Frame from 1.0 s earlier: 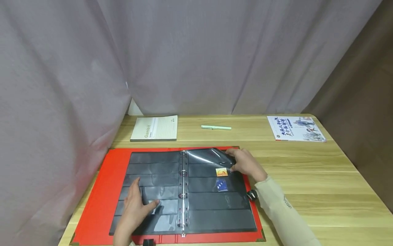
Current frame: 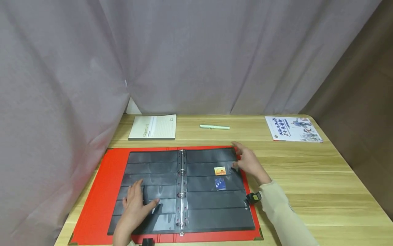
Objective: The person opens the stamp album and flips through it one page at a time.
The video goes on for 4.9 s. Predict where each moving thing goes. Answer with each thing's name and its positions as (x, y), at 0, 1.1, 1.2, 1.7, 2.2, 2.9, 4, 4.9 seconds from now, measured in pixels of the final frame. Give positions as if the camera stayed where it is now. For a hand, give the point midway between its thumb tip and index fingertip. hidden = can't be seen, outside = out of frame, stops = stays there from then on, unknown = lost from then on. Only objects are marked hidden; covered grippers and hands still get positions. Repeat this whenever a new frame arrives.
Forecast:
black album page with yellow and dark blue stamps: (216, 189) (217, 187) (218, 187) (218, 186) (218, 185) (217, 182) (207, 178) (193, 177)
left hand: (157, 188) (158, 189) (158, 189) (159, 190) (158, 191) (158, 191) (159, 186) (183, 169)
right hand: (238, 153) (247, 165) (247, 166) (249, 168) (250, 163) (247, 156) (226, 145) (204, 139)

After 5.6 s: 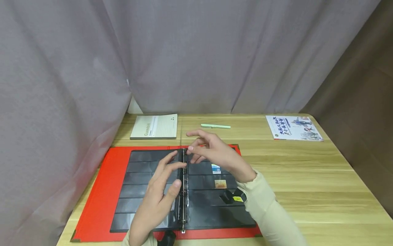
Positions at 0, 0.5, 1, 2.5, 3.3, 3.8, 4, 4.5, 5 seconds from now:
black album page with yellow and dark blue stamps: (181, 172) (164, 174) (157, 176) (151, 188) stops
left hand: (191, 171) (162, 172) (145, 180) (123, 193) (130, 197) (140, 191) (145, 189) (161, 189) (167, 189)
right hand: (193, 141) (208, 146) (221, 146) (232, 151) (232, 158) stops

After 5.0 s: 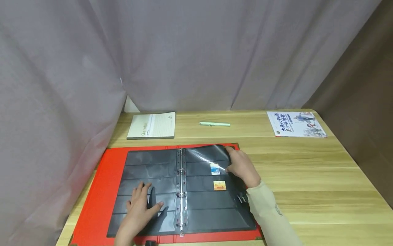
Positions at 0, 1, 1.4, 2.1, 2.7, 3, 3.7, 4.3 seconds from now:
black album page with light blue and orange stamps: (217, 188) (217, 187) (217, 187) (218, 184) (216, 182) (214, 181) (210, 179) (201, 177)
right hand: (233, 158) (245, 160) (245, 163) (247, 160) (244, 153) (242, 150) (232, 144) (217, 139)

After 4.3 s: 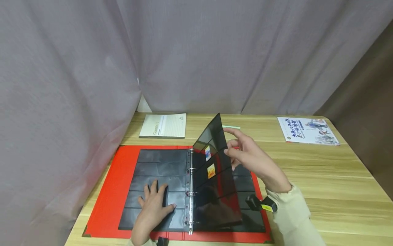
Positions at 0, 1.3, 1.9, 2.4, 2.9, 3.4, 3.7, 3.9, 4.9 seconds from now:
black album page with light blue and orange stamps: (212, 176) (200, 174) (189, 173) (190, 174) (184, 173) (181, 173) (174, 173) (173, 174) (162, 181)
left hand: (178, 194) (178, 193) (186, 173) (197, 180) (187, 181) (178, 187) (171, 190) (169, 191) (147, 192)
right hand: (230, 139) (209, 137) (197, 138) (195, 140) (214, 144) (234, 143) (239, 144) (242, 143) (239, 151)

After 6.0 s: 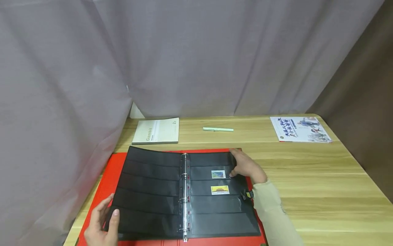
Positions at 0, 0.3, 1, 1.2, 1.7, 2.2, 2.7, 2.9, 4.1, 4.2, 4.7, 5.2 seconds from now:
black album page with green and yellow stamps: (219, 193) (219, 193) (219, 191) (219, 191) (219, 191) (220, 191) (219, 192) (219, 192) (214, 190) (213, 189) (209, 186) (203, 184)
left hand: (122, 201) (122, 200) (127, 205) (130, 206) (140, 198) (159, 194) (164, 195) stops
right hand: (237, 162) (237, 163) (236, 165) (236, 165) (237, 168) (238, 163) (239, 161) (241, 160) (251, 174) (251, 172) (244, 167) (239, 162)

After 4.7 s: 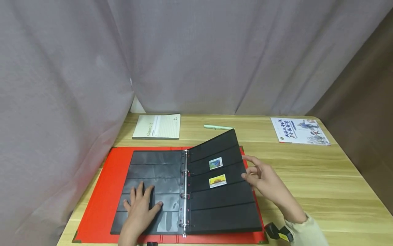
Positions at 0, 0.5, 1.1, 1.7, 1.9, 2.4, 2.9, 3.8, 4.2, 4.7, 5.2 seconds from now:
black album page with green and yellow stamps: (219, 184) (216, 181) (208, 176) (201, 174) (199, 174) (192, 175) (184, 174) (170, 177) (162, 179) (153, 185) (152, 188)
left hand: (165, 193) (165, 193) (164, 192) (168, 185) (172, 178) (188, 169) (190, 177) (161, 184) (149, 187) (130, 189) (126, 191)
right hand: (246, 166) (242, 161) (228, 151) (215, 145) (210, 144) (198, 143) (185, 146) (207, 162) (217, 164) (224, 166) (224, 174)

